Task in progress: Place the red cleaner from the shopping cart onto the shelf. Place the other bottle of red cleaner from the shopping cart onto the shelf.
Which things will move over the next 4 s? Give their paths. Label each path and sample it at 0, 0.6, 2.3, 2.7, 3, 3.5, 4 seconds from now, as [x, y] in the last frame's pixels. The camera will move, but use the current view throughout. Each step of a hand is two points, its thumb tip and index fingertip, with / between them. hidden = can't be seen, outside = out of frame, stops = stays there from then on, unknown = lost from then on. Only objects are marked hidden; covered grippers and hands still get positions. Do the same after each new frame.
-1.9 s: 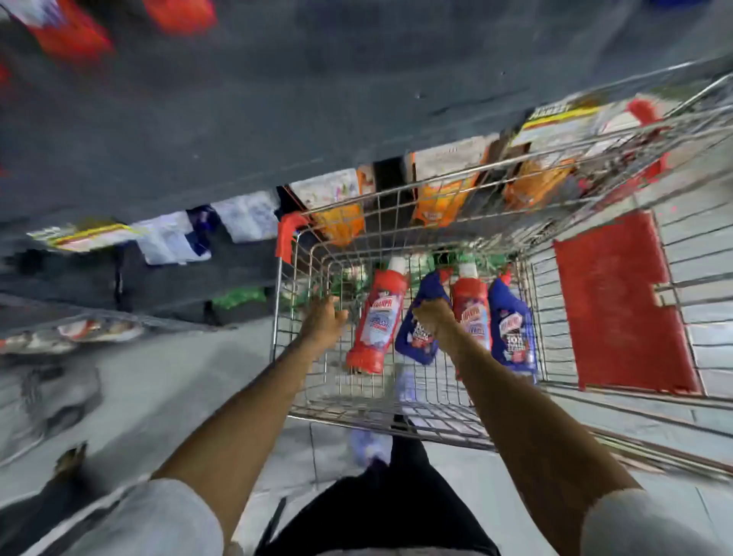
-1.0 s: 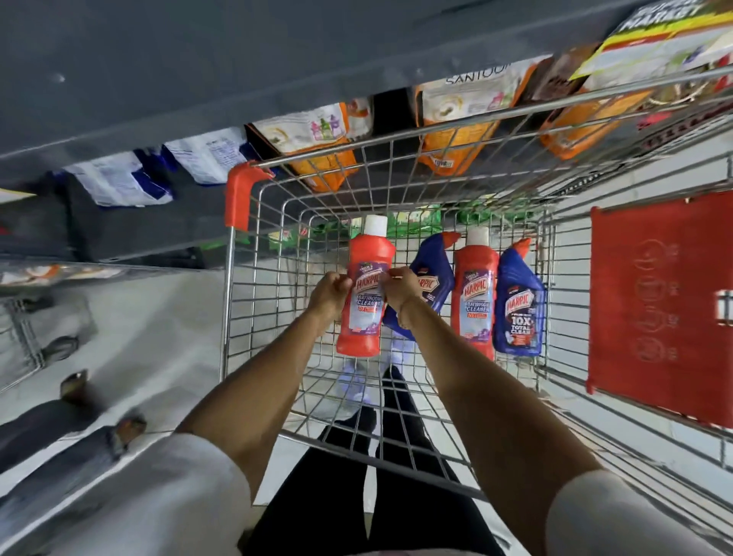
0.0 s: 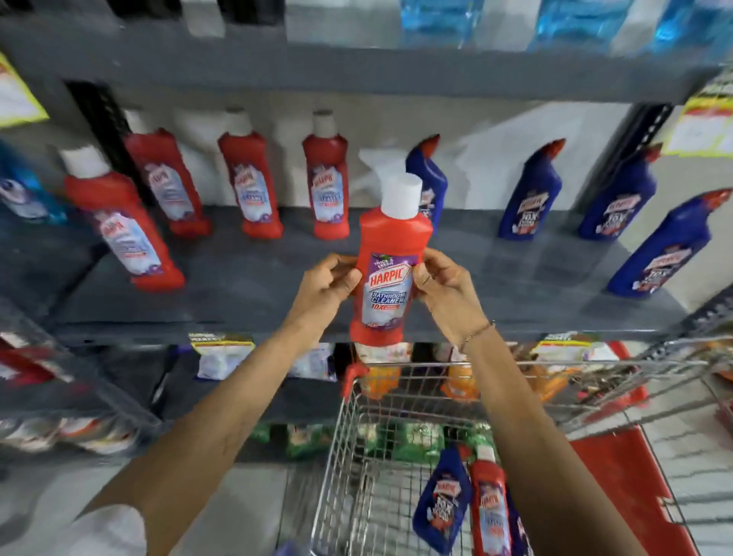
red Harpic cleaner bottle: [388, 267] [222, 224] hidden hidden hidden hidden [207, 230]
red Harpic cleaner bottle: [490, 504] [490, 504] [490, 504] [492, 505] [490, 509] [525, 439] [438, 282]
left hand: [351, 271]/[356, 266] [196, 225]/[199, 218] [483, 460]/[483, 467] [507, 468]/[480, 463] [519, 480]/[490, 467] [560, 424]/[544, 386] [449, 262]/[434, 222]
right hand: [401, 262]/[394, 251] [241, 230]/[249, 219] [496, 554]/outside unknown

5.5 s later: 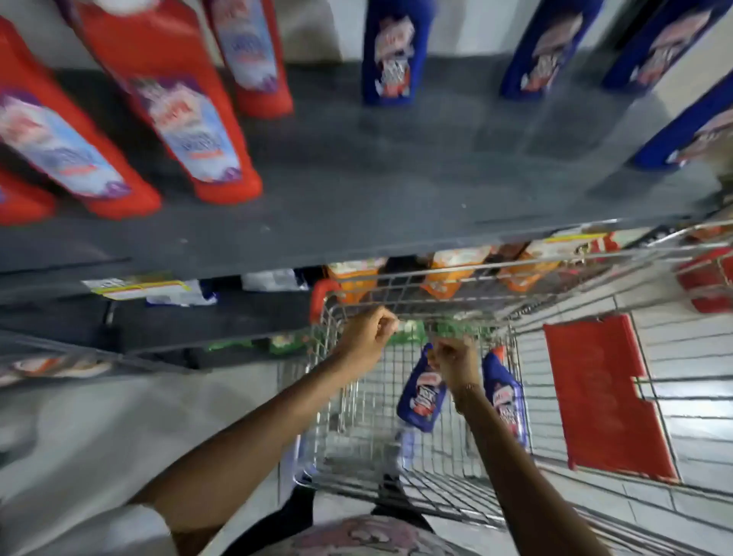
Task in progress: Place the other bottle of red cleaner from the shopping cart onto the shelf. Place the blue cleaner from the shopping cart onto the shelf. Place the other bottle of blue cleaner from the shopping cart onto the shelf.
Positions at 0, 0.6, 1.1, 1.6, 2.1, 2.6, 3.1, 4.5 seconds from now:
blue Harpic cleaner bottle: [425, 391] [431, 384] [459, 355] [448, 149] [370, 102] [359, 117] stops
blue Harpic cleaner bottle: [504, 399] [504, 399] [504, 399] [504, 399] [504, 399] [504, 399] [504, 399] [529, 315]
left hand: [395, 320]/[394, 326] [425, 378]/[416, 382] [440, 362]/[439, 348] [401, 195]/[403, 169] [338, 144]/[337, 118] [370, 212]/[376, 203] [499, 365]/[493, 363] [558, 302]/[539, 261]
right hand: [433, 348]/[428, 357] [442, 399]/[442, 398] [476, 367]/[479, 359] [468, 195]/[471, 152] [400, 143]/[399, 112] [451, 201]/[446, 203] [537, 414]/[536, 417] [509, 368]/[511, 341]

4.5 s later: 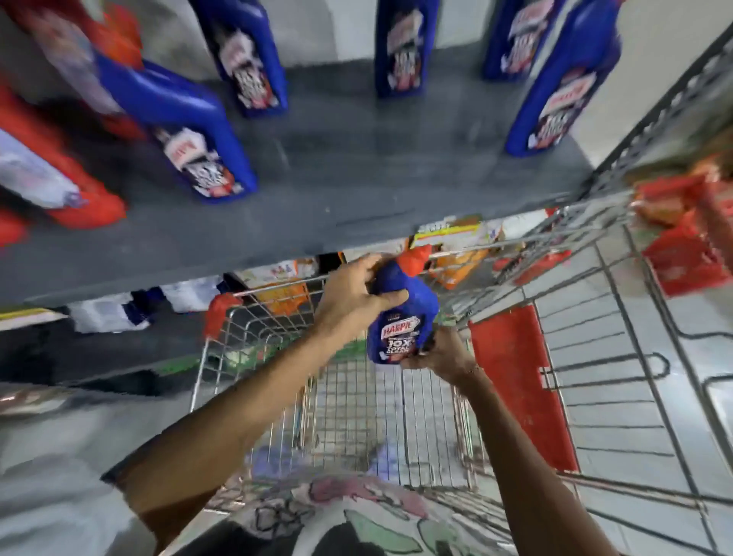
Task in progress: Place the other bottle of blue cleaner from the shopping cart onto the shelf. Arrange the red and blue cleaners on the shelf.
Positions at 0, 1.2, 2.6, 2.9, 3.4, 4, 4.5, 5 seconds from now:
red Harpic cleaner bottle: [8, 227] [8, 227] [8, 227] [8, 227] [8, 227] [8, 227] [8, 227] outside
red Harpic cleaner bottle: [40, 166] [40, 166] [40, 166] [40, 166] [40, 166] [40, 166] [40, 166] [21, 132]
blue Harpic cleaner bottle: [183, 126] [183, 126] [252, 123] stops
blue Harpic cleaner bottle: [403, 312] [345, 105] [416, 99] [422, 98] stops
left hand: [405, 296]/[394, 257] [330, 99]/[312, 45] [273, 179]/[244, 156] [273, 179]/[242, 151] [272, 179]/[242, 151] [247, 187]/[224, 164] outside outside
right hand: [398, 367]/[403, 339] [356, 186]/[368, 145] [417, 173]/[424, 130] [422, 173]/[428, 131] [427, 172]/[433, 127] [324, 211]/[325, 203] [97, 229]/[111, 186] [84, 226]/[98, 183]

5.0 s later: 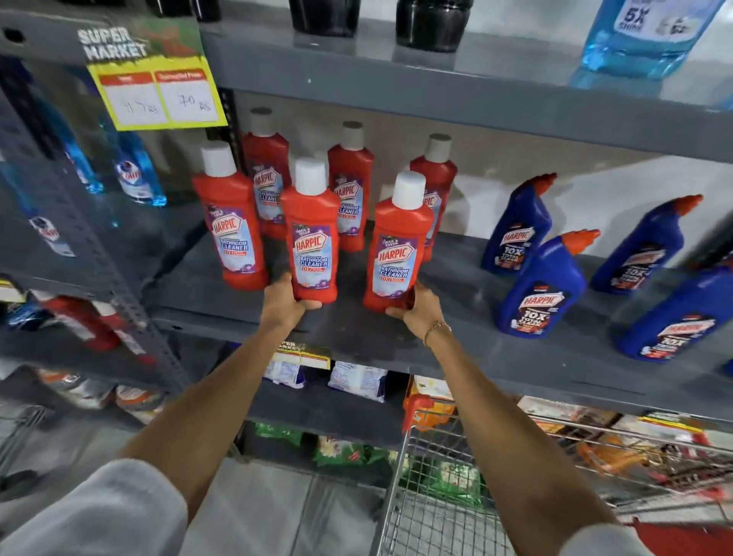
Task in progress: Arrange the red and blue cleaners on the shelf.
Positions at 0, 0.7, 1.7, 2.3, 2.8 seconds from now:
red Harpic cleaner bottle: [312, 238] [337, 240] stops
red Harpic cleaner bottle: [397, 249] [421, 251] stops
left hand: [322, 306]/[298, 279] [341, 307]/[318, 280] [460, 362]/[437, 343] [471, 376]/[437, 331] [468, 375]/[440, 331]
right hand: [387, 311]/[400, 285] [406, 315]/[417, 289] [559, 331]/[560, 330] [531, 331]/[545, 312] [530, 328]/[540, 310]

